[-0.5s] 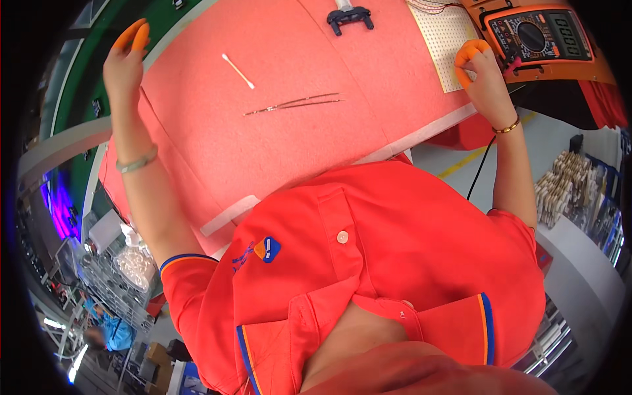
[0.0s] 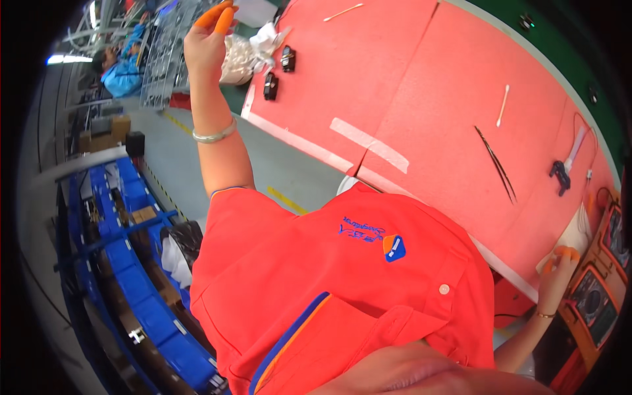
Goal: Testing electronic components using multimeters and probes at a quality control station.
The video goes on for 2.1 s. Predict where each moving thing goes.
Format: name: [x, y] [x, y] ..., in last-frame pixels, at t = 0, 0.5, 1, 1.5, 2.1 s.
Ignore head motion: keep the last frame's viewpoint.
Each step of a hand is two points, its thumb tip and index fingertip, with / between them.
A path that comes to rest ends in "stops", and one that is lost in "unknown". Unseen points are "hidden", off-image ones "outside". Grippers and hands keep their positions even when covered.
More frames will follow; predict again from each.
small black plastic component with amber band: [288, 59] [288, 55] [466, 77] [552, 192] [551, 184]
left hand: [231, 12]/[234, 4] [291, 64]/[284, 49] [436, 73]/[448, 41] [539, 203]/[559, 166] [535, 190]/[556, 157]
right hand: [555, 261]/[561, 249] [553, 260]/[557, 251] [552, 262]/[564, 258] [556, 225]/[573, 241] [550, 198]/[570, 187]

